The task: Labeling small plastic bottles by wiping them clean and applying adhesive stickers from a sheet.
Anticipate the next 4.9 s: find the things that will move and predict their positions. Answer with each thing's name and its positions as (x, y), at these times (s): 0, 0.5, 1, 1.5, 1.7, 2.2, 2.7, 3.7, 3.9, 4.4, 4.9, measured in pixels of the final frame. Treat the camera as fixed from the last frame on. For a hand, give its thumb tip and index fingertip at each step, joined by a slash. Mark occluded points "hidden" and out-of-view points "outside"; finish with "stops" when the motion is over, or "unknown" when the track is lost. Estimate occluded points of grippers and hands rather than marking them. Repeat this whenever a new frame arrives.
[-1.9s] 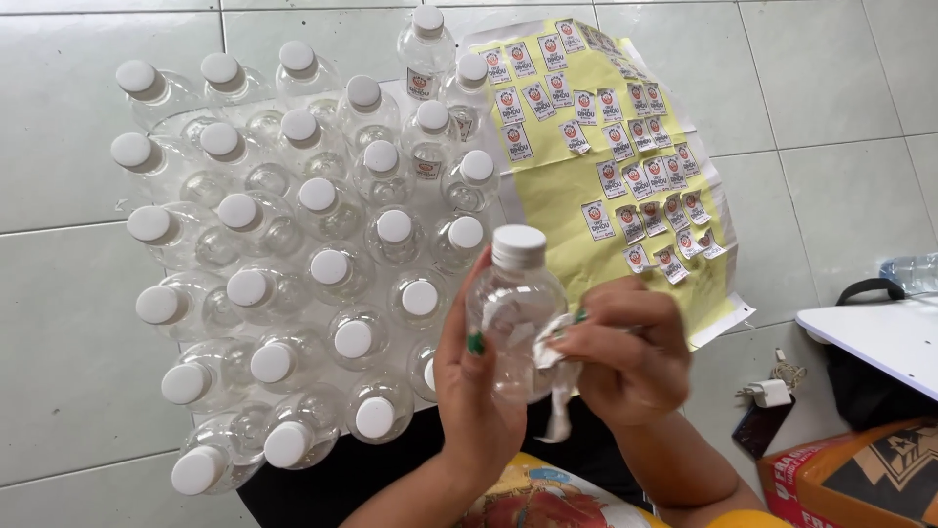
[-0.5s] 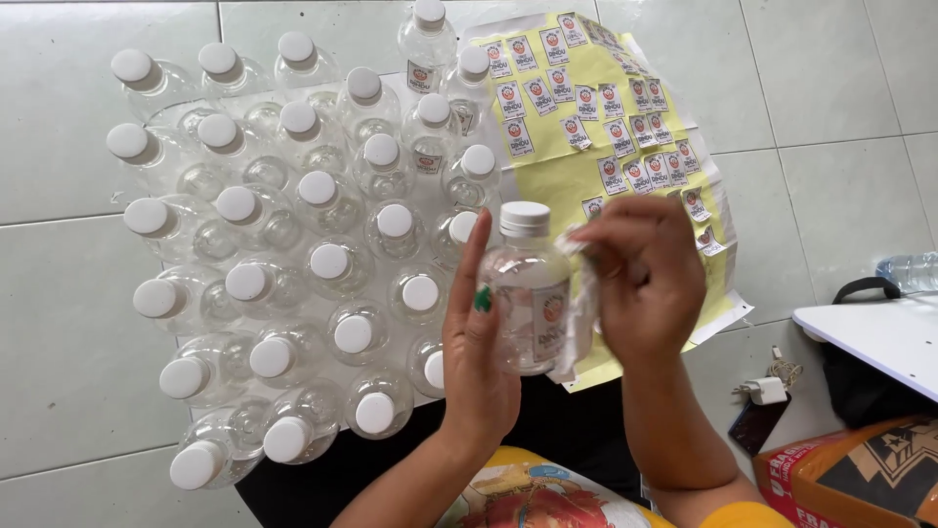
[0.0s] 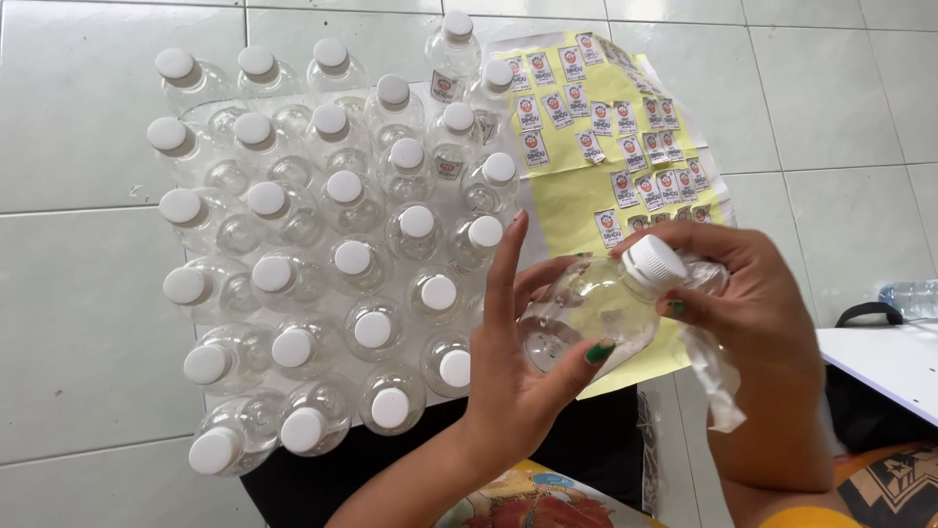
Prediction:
clear plastic bottle with white cap: (594, 311) (566, 57) outside (377, 40) (379, 45) (383, 47) (390, 55) stops
clear plastic bottle with white cap: (415, 233) (415, 233) (415, 233) (415, 233) (415, 233) (415, 233) (415, 233) (404, 227) (408, 217) (542, 309) (585, 321)
crumpled white tissue: (709, 345) (676, 138) (418, 31) (428, 73) (429, 76) (432, 73) (453, 66) (482, 268) (497, 259) (732, 274) (671, 236)
left hand: (599, 348)/(519, 221) (431, 358)/(362, 242) (357, 358)/(324, 283) (341, 353)/(318, 287) (343, 353)/(320, 288) (345, 353)/(321, 288) (356, 353)/(334, 289) (369, 335)/(360, 287) (369, 335)/(360, 287) (433, 321)/(491, 250) (572, 338)/(588, 278)
right hand: (654, 306)/(634, 245) (647, 31)/outside outside (392, 33)/(395, 7) (393, 40)/(400, 17) (403, 50)/(407, 20) (399, 13)/outside (412, 232)/(409, 192) (409, 217)/(413, 171) (624, 273)/(573, 213) (663, 231)/(636, 195)

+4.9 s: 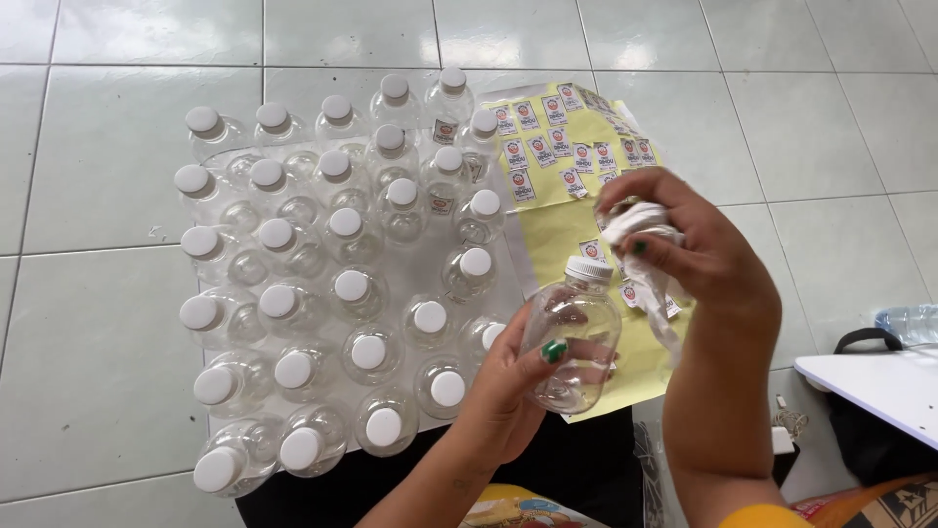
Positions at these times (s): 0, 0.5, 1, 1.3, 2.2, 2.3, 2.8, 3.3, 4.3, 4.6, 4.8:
clear plastic bottle with white cap: (572, 337) (540, 292) (529, 286) (530, 307) (538, 323) (535, 320) (515, 311) (521, 308) (524, 319) (517, 316) (528, 316)
crumpled white tissue: (645, 257) (574, 315) (567, 374) (568, 327) (628, 323) (605, 307) (555, 362) (558, 326) (553, 295) (537, 370) (543, 353)
left hand: (556, 352)/(575, 298) (502, 285)/(531, 255) (490, 293)/(516, 251) (517, 321)/(521, 268) (509, 340)/(531, 281) (509, 339)/(527, 279) (493, 329)/(510, 273) (502, 322)/(509, 264) (478, 313)/(519, 274) (474, 311)/(511, 270) (488, 319)/(511, 273)
right hand: (637, 252)/(612, 221) (568, 296)/(563, 296) (558, 358)/(561, 357) (556, 307)/(557, 306) (687, 286)/(666, 262) (601, 344)/(635, 264) (553, 375)/(564, 374) (561, 334)/(569, 334) (553, 306)/(557, 306) (542, 385)/(543, 382) (549, 373)/(552, 368)

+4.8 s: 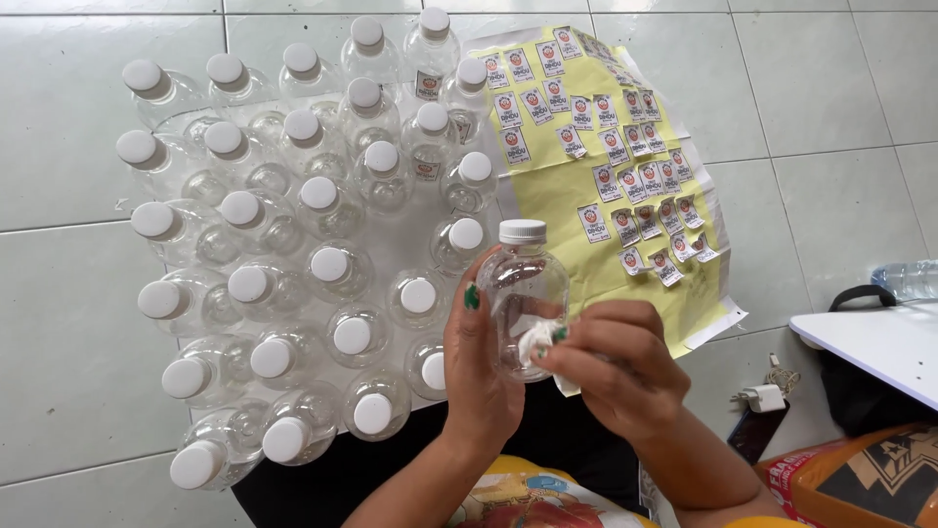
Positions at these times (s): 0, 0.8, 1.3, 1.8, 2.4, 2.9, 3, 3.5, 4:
clear plastic bottle with white cap: (523, 302) (530, 313) (480, 308) (465, 306) (466, 302) (468, 299) (469, 301) (462, 305) (458, 308)
crumpled white tissue: (541, 346) (570, 326) (679, 318) (633, 322) stops
left hand: (479, 304)/(504, 251) (469, 294)/(530, 261) (425, 307)/(468, 255) (406, 305)/(455, 253) (406, 298)/(455, 249) (412, 296)/(462, 249) (411, 297)/(461, 249) (404, 301)/(456, 250) (401, 304)/(454, 254)
right hand: (547, 358)/(550, 354) (561, 326)/(573, 329) (688, 298)/(695, 285) (638, 325)/(645, 297) (607, 161)/(602, 154) (526, 132)/(522, 124) (524, 133)/(521, 126) (521, 128)/(520, 130) (519, 135)/(517, 134)

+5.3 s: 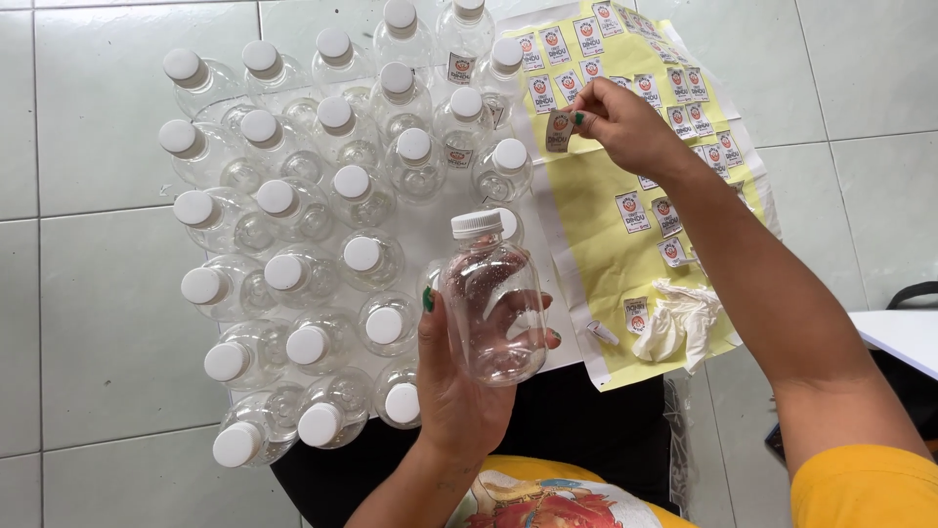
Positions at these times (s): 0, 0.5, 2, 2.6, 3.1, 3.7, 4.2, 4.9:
clear plastic bottle with white cap: (494, 304) (523, 292) (544, 280) (538, 281) (539, 286) (542, 287) (547, 276) (525, 270)
small printed label sticker: (558, 131) (625, 288) (600, 323) (598, 327) (601, 329) (592, 327) (590, 306) (567, 295)
left hand: (432, 297)/(489, 240) (466, 296)/(513, 234) (490, 281)/(527, 225) (488, 285)/(519, 225) (487, 294)/(513, 228) (489, 291)/(523, 230) (491, 277)/(534, 229) (463, 270)/(512, 222)
right hand: (575, 117)/(576, 116) (656, 284)/(704, 241) (602, 354)/(658, 310) (594, 362)/(657, 321) (596, 365)/(655, 326) (585, 359)/(644, 314) (576, 335)/(638, 235) (674, 306)/(697, 270)

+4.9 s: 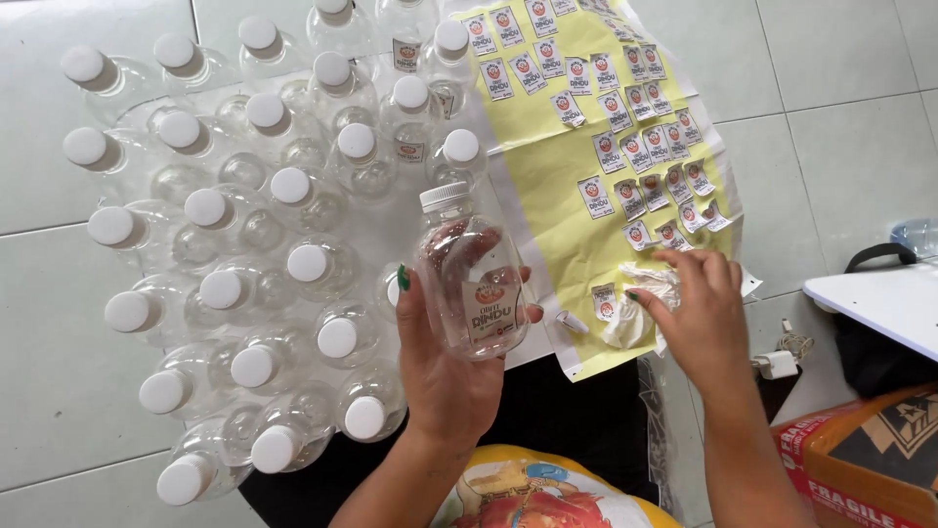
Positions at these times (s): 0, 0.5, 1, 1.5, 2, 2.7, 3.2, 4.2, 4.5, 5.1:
clear plastic bottle with white cap: (471, 276) (491, 282) (517, 300) (516, 310) (508, 306) (497, 293) (503, 296) (502, 310) (502, 303) (501, 312)
crumpled white tissue: (642, 304) (672, 307) (553, 370) (554, 366) (544, 355) (537, 363) (554, 366) (572, 308) (534, 324) (549, 388)
small printed label sticker: (494, 309) (520, 310) (547, 321) (546, 328) (534, 321) (532, 307) (522, 319) (526, 340) (534, 344) (521, 342)
left hand: (404, 282)/(455, 226) (428, 289)/(479, 232) (466, 307)/(495, 241) (468, 319)/(494, 250) (462, 319)/(489, 253) (449, 301)/(474, 243) (478, 312)/(481, 258) (476, 330)/(478, 274) (489, 322)/(480, 266) (467, 329)/(483, 278)
right hand: (634, 294)/(655, 256) (695, 290)/(716, 275) (560, 344)/(556, 335) (545, 354)/(547, 346) (544, 353)/(550, 349) (542, 363)/(536, 361) (548, 355)/(545, 359) (568, 265)/(573, 269) (537, 312)/(536, 315) (551, 369)/(547, 376)

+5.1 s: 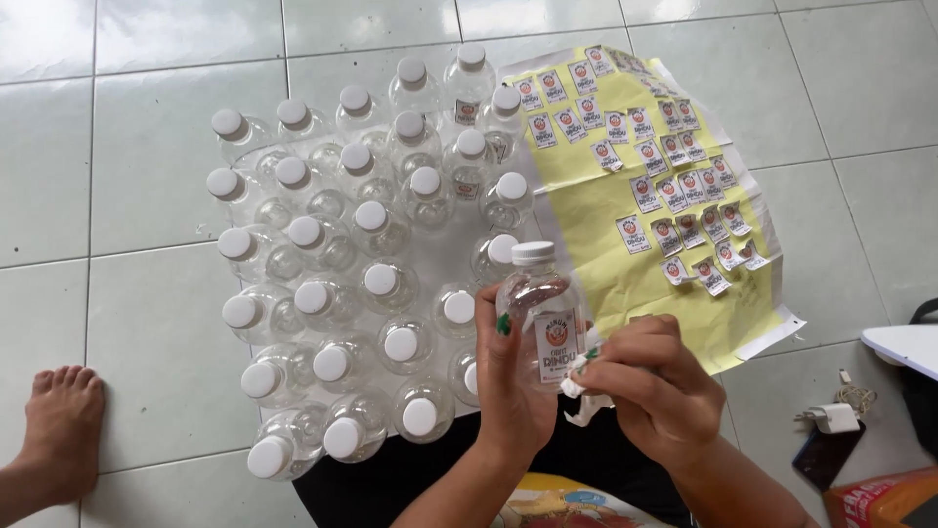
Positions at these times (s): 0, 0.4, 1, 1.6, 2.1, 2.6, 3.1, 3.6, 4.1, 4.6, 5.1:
clear plastic bottle with white cap: (539, 318) (540, 313) (549, 322) (545, 320) (605, 343) (570, 228) (425, 229) (423, 253) stops
clear plastic bottle with white cap: (428, 198) (428, 198) (428, 198) (428, 198) (428, 198) (428, 198) (428, 198) (428, 198) (428, 198) (414, 193) (472, 197)
crumpled white tissue: (583, 392) (583, 382) (586, 375) (586, 388) (673, 362) (638, 286) (486, 265) (484, 257) (482, 249) (529, 239) (598, 223)
small printed label sticker: (557, 345) (564, 335) (570, 346) (564, 347) (623, 376) (560, 271) (429, 261) hidden hidden hidden hidden
left hand: (509, 329)/(523, 290) (515, 322)/(520, 286) (525, 331)/(526, 289) (519, 326)/(523, 286) (596, 354)/(581, 304) (491, 336)/(451, 302) (414, 327)/(372, 293) (411, 331)/(369, 296) (415, 334)/(374, 300) (419, 336)/(378, 301) (411, 343)/(363, 294)
right hand: (585, 372)/(581, 376) (581, 368)/(572, 362) (581, 349)/(585, 354) (587, 368)/(583, 371) (651, 319)/(616, 259) (620, 220)/(618, 168) (437, 239)/(432, 197) (433, 257)/(426, 224) (430, 202)/(426, 177) (424, 195)/(421, 162) (502, 189)/(507, 145)

